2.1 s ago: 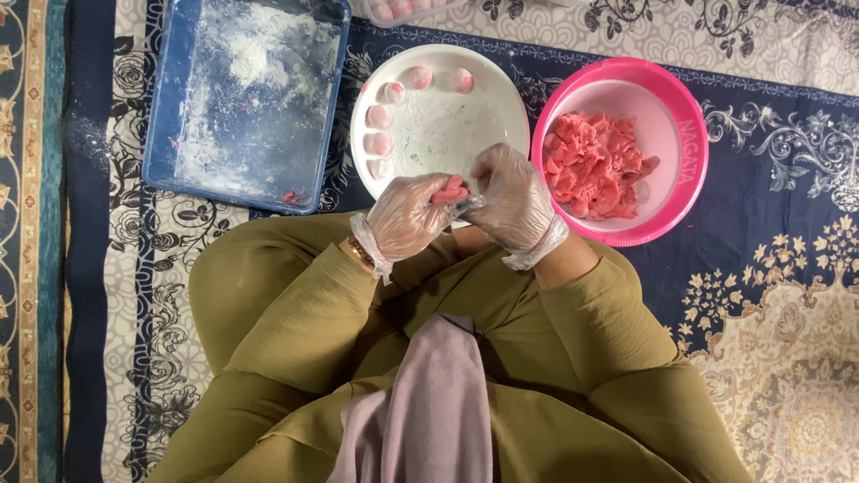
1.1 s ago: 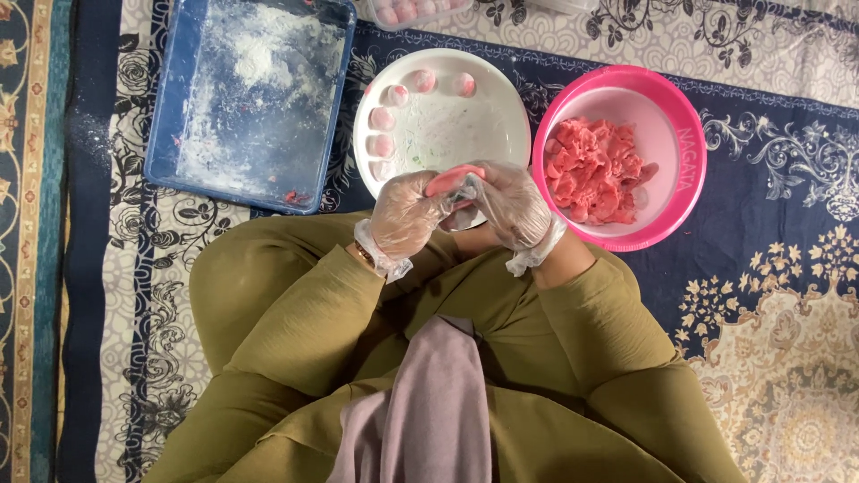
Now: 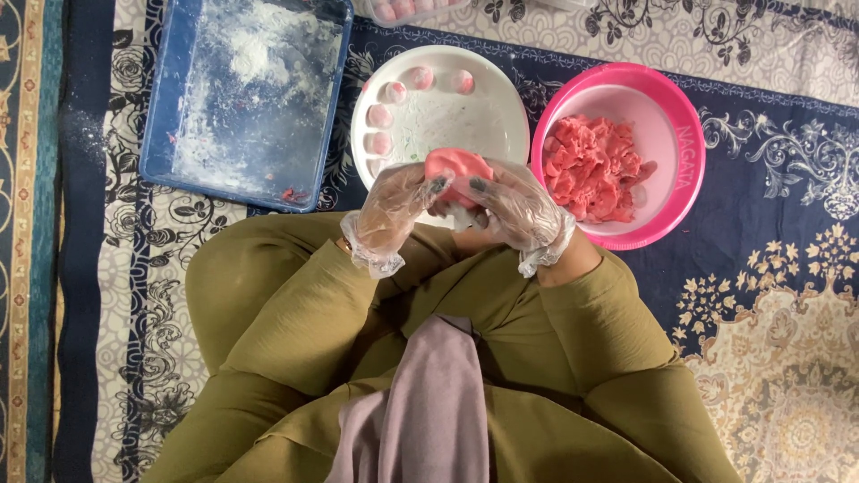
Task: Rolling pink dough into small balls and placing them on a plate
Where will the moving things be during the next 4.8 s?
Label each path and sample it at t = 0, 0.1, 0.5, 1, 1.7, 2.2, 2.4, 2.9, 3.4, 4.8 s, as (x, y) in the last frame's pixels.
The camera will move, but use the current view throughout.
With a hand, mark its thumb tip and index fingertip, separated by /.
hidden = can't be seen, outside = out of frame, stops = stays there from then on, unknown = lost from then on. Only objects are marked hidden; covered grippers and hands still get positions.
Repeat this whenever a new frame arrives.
piece of pink dough: (458, 172) (453, 174) (444, 179) (462, 169) (464, 181) (456, 155) (466, 167) (456, 195) (454, 216) (459, 174)
left hand: (454, 176)/(449, 193) (457, 176)/(449, 192) (452, 167)/(440, 189) (467, 188)/(454, 191) (434, 167)/(424, 201) (466, 166)/(461, 153) (462, 179)/(450, 137) (436, 170)/(440, 167) (458, 189)/(463, 178) (452, 181)/(442, 165)
right hand: (449, 193)/(463, 196) (452, 201)/(457, 195) (451, 202)/(458, 197) (464, 161)/(466, 168) (469, 160)/(474, 168) (481, 149)/(494, 134) (473, 157)/(481, 143) (459, 177)/(459, 175) (432, 201)/(438, 186) (457, 190)/(472, 137)

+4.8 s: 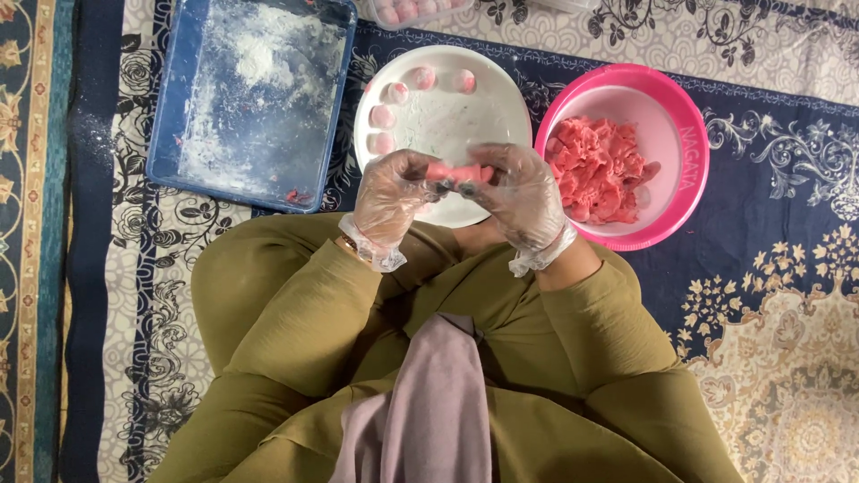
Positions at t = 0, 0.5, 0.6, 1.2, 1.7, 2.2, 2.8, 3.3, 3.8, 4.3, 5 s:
piece of pink dough: (459, 173) (450, 178) (454, 179) (441, 171) (453, 175) (443, 170) (441, 180) (455, 184) (461, 197) (462, 175) (471, 180)
left hand: (452, 180)/(443, 164) (437, 156)/(433, 149) (446, 156)/(453, 154) (452, 166)/(447, 160) (479, 182)/(469, 146) (438, 171)/(445, 166) (456, 179)/(442, 186) (445, 208)/(436, 215) (455, 177)/(446, 205) (439, 167)/(444, 176) (482, 198)/(467, 195)
right hand: (457, 189)/(472, 137) (448, 188)/(460, 168) (448, 187)/(458, 166) (439, 188)/(452, 159) (462, 178)/(466, 153) (458, 171)/(456, 153) (445, 190)/(444, 174) (437, 181)/(438, 183) (455, 170)/(454, 192) (448, 187)/(460, 176) (463, 168)/(466, 167)

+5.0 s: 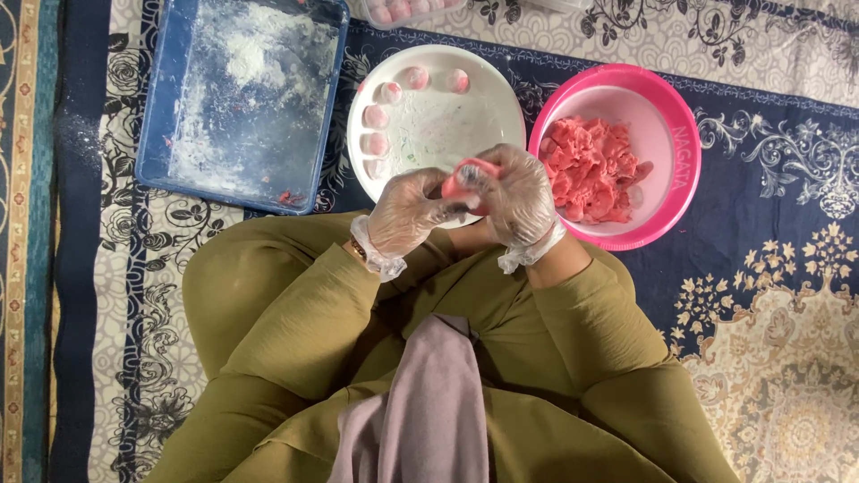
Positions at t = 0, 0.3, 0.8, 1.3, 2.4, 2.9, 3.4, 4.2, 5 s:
piece of pink dough: (467, 182) (454, 183) (456, 181) (470, 172) (492, 140) (448, 179) (440, 174) (442, 172) (410, 158)
left hand: (479, 201)/(464, 197) (450, 182)/(442, 196) (457, 185)/(445, 202) (459, 183)/(454, 176) (432, 156)/(417, 120) (468, 197)/(465, 161) (443, 173)/(455, 157) (445, 187)/(446, 161) (423, 151)/(421, 139)
right hand: (459, 170)/(463, 169) (440, 169)/(435, 162) (459, 168)/(459, 163) (450, 172)/(465, 136) (452, 173)/(462, 129) (446, 177)/(445, 148) (450, 173)/(455, 154) (460, 168)/(460, 167) (432, 183)/(431, 166)

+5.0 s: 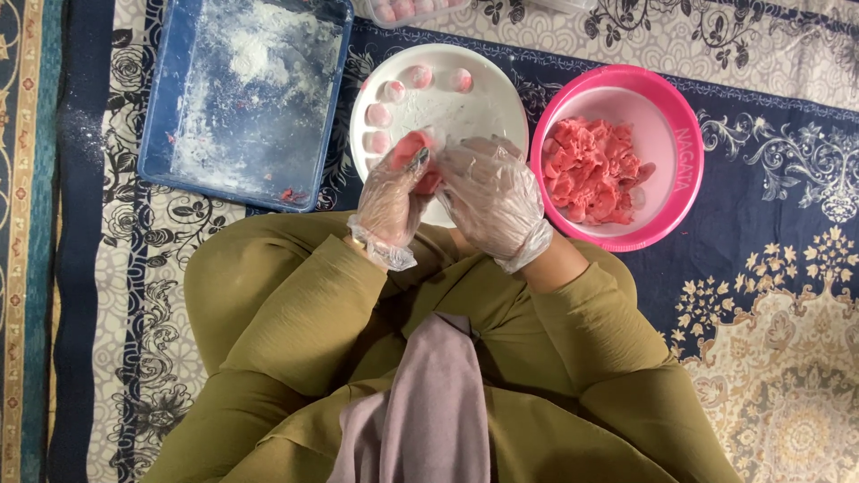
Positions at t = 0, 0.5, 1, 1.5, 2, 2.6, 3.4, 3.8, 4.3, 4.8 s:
piece of pink dough: (415, 157) (443, 176) (420, 186) (432, 187) (454, 170) (461, 163) (460, 171) (463, 172) (452, 178) (468, 191)
left hand: (427, 151)/(425, 138) (445, 154)/(452, 148) (418, 145)/(445, 121) (430, 149)/(441, 122) (440, 160)/(439, 163) (467, 167)/(457, 151) (478, 175)/(470, 162) (469, 181)/(431, 125) (467, 189)/(464, 172) (465, 190)/(465, 196)
right hand: (437, 183)/(436, 165) (460, 167)/(453, 142) (423, 201)/(421, 185) (430, 195)/(441, 177) (448, 181)/(459, 166) (441, 167)/(459, 146) (446, 193)/(457, 149) (455, 184)/(467, 165) (452, 171)/(463, 154) (451, 194)/(466, 191)

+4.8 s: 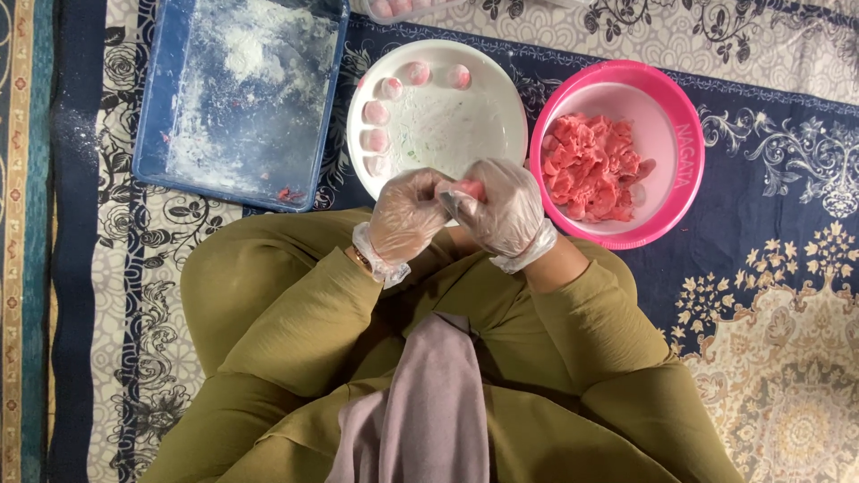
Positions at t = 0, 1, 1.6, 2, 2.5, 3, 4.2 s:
piece of pink dough: (466, 190) (444, 177) (448, 197) (455, 188) (450, 183) (438, 192) (480, 145)
left hand: (462, 189)/(462, 195) (459, 186)/(461, 187) (452, 168)/(449, 181) (468, 176)/(463, 174) (456, 168)/(445, 173) (443, 166)/(433, 165) (434, 165)/(436, 136)
right hand: (448, 193)/(463, 190) (438, 170)/(433, 194) (449, 195)/(460, 187) (450, 172)/(456, 206) (451, 188)/(459, 181) (448, 189)/(454, 192) (467, 146)/(474, 169)

